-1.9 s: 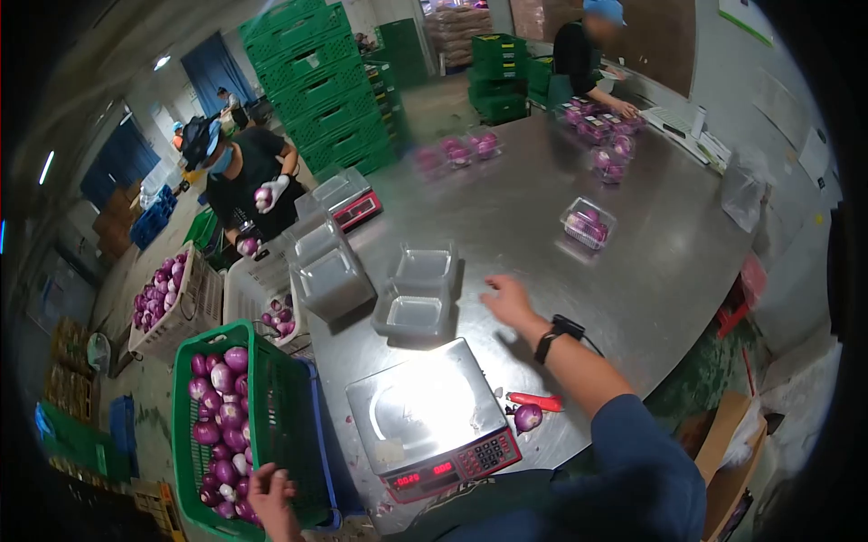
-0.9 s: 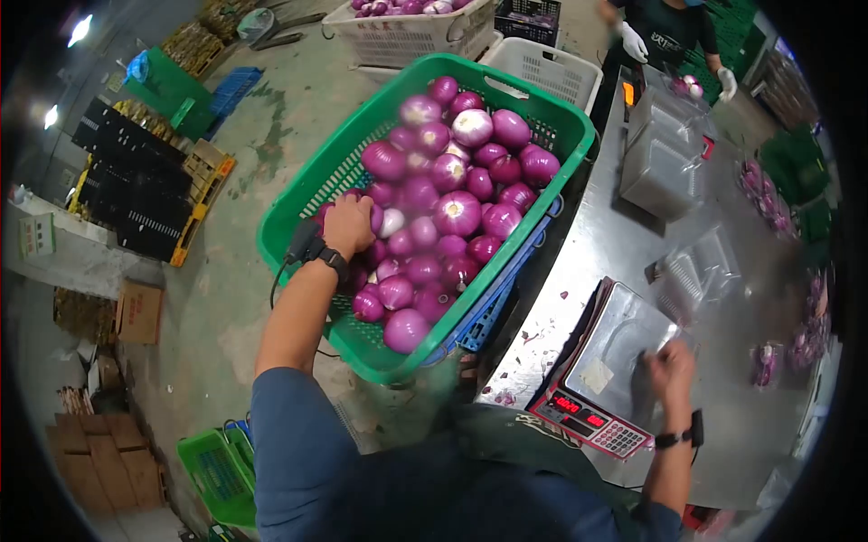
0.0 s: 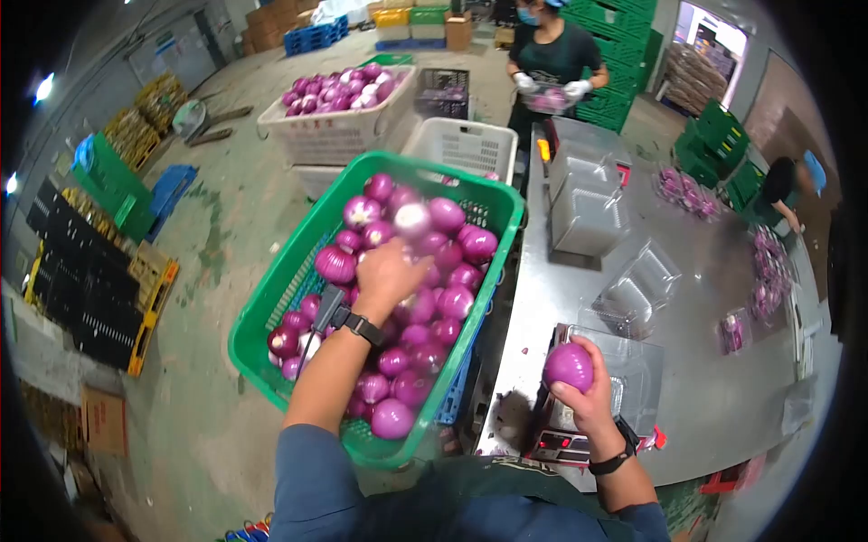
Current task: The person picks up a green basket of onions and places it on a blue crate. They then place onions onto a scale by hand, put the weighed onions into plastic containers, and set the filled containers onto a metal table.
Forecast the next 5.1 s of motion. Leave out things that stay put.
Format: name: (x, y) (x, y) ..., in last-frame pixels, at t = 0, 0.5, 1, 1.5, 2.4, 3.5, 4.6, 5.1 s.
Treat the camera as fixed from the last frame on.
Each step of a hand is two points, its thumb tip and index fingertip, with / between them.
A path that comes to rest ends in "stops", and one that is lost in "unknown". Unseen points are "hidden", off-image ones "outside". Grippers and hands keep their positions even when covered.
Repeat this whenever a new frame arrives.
clear plastic clamshell container: (613, 370) (613, 370) (613, 370) (613, 370) (620, 390) (703, 371) (742, 326) (742, 326)
purple onion: (568, 367) (643, 398) (653, 394) (633, 398) (637, 397) (707, 379) (743, 334) (743, 334)
purple onion with pale end: hidden (406, 261) (558, 398) (602, 408) (599, 403) (704, 361) (740, 317) (740, 317)
left hand: (437, 266)/(409, 256) (425, 270)/(405, 250) (568, 432)/(562, 362) (611, 420)/(615, 399) (572, 431)/(572, 419) (636, 401)/(630, 389) (462, 393)/(429, 399) (430, 402)/(410, 408)
right hand: (555, 386)/(572, 342) (656, 395)/(644, 382) (642, 417)/(664, 374) (625, 416)/(644, 382) (645, 410)/(660, 371) (717, 382)/(705, 383) (717, 316)/(723, 309) (624, 319)/(624, 318)

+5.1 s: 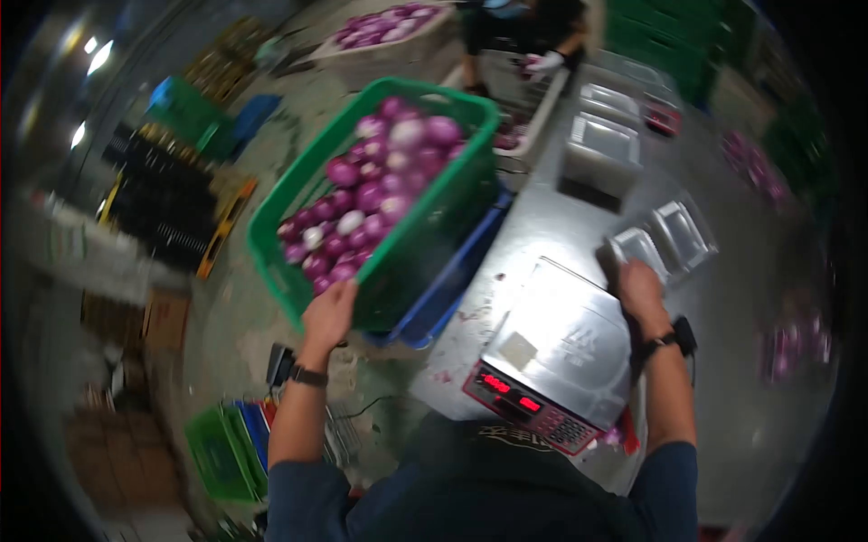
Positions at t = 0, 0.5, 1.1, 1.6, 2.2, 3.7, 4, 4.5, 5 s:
clear plastic clamshell container: (662, 241) (655, 227) (576, 332) stops
dark red onion: hidden (381, 253) (381, 253) (479, 281) (466, 316) hidden (572, 381) stops
magenta onion: hidden (406, 234) (406, 234) (390, 251) (375, 230) (538, 341) (529, 351) (550, 351) (537, 352)
small pale purple onion: hidden hidden hidden hidden hidden (290, 234) (436, 297) (645, 377) (570, 337)
left hand: (350, 284)/(346, 290) (275, 243)/(267, 235) (301, 206)/(314, 205) (360, 253)/(370, 233) (351, 226)/(369, 212) (277, 242)/(294, 214) (424, 329)/(439, 281) (558, 365)/(561, 340) (544, 360)/(546, 335)
right hand: (621, 274)/(624, 274) (624, 282)/(638, 286) (441, 317)/(463, 284) (401, 276)/(439, 238) (425, 286)/(433, 276) (535, 368)/(556, 323) (542, 367)/(569, 329) (623, 385)/(658, 362) (571, 360)/(586, 340)

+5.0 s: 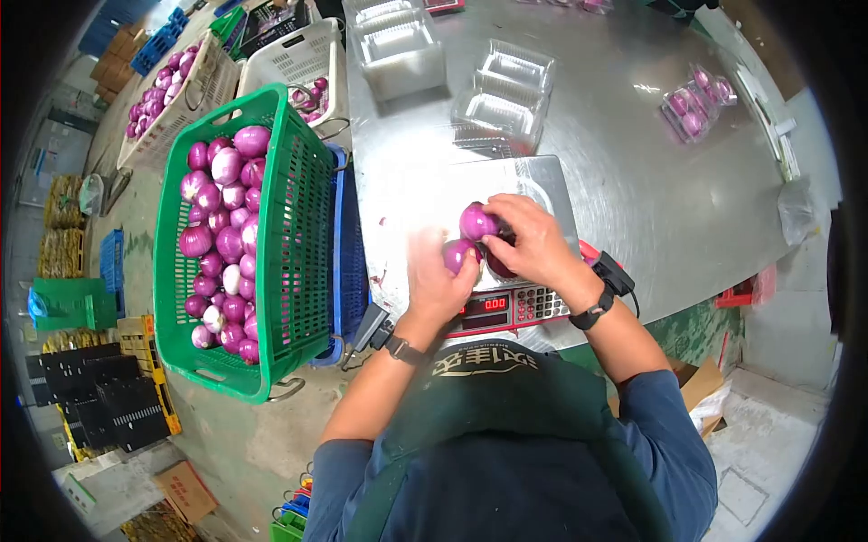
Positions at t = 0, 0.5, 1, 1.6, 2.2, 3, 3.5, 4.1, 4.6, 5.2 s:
clear plastic clamshell container: (486, 217) (485, 222) (484, 239) (539, 229) (648, 156) (670, 127) stops
clear plastic clamshell container: (505, 95) (505, 95) (505, 95) (505, 95) (505, 95) (505, 90) (495, 93) (453, 219) (462, 217) (462, 217)
dark red onion: (502, 260) (502, 260) (502, 260) (572, 247) (674, 168) hidden hidden hidden hidden hidden
magenta onion: (458, 255) (460, 262) (460, 262) (528, 245) (660, 143) hidden hidden hidden hidden hidden
small pale purple onion: (477, 221) (480, 224) (480, 224) (549, 216) (675, 149) hidden hidden hidden hidden hidden
large purple onion: (256, 234) (256, 234) (256, 234) (256, 234) (256, 234) (256, 234) (256, 234) (248, 226) (227, 266) (363, 287)
left hand: (469, 255)/(450, 232) (416, 280)/(405, 268) (440, 292)/(428, 296) (503, 267)/(494, 246) (459, 248)/(451, 236) (175, 361)/(173, 357) (228, 262)/(217, 251) (248, 238)/(229, 211) (164, 274)/(203, 234) (276, 343)/(269, 281)
right hand: (493, 236)/(491, 208) (522, 180)/(533, 161) (549, 290)/(544, 239) (591, 253)/(593, 230) (683, 165)/(669, 167) (486, 130)/(495, 132) (485, 150)/(502, 146) (412, 293)/(414, 264) (249, 321)/(210, 254) (325, 339)/(292, 264)

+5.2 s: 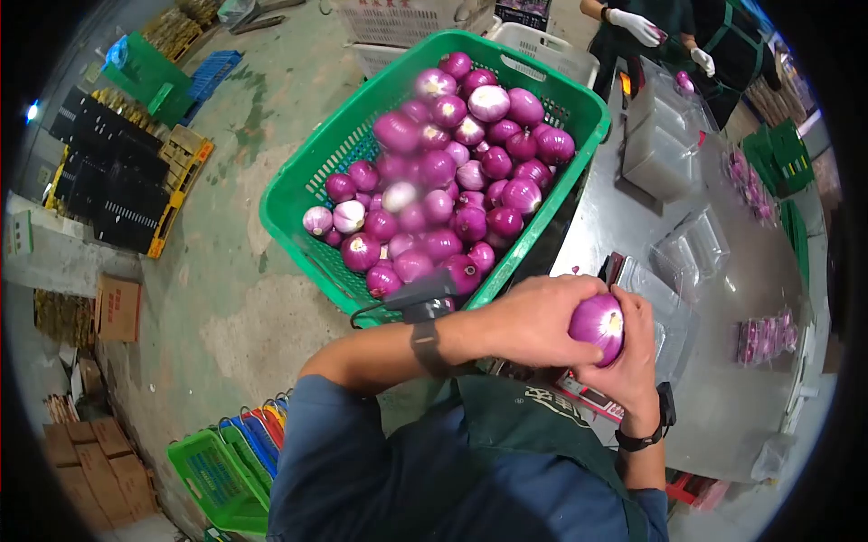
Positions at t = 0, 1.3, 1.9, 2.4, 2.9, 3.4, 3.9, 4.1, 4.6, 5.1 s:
clear plastic clamshell container: (655, 318) (655, 318) (650, 315) (676, 338) (677, 357) (723, 374) (764, 356) (763, 352) (775, 335) (788, 329)
large purple onion: (597, 328) (648, 329) (648, 329) (648, 329) (664, 337) (713, 361) (752, 343) (749, 341) (765, 329) hidden
left hand: (592, 348)/(596, 285) (446, 258)/(440, 241) (598, 359)/(594, 344) (628, 355)/(627, 351) (645, 357)/(643, 338) (672, 363)/(667, 353) (559, 288)/(542, 270) (541, 303)/(499, 291) (535, 301)/(476, 308) (476, 287)/(441, 301)
right hand: (581, 358)/(620, 289) (671, 351)/(695, 338) (697, 314)/(701, 310) (689, 364)/(712, 327) (676, 390)/(681, 372) (725, 382)/(713, 380) (733, 364)/(750, 353) (733, 360)/(744, 343) (753, 344)/(763, 332) (689, 278)/(688, 272)

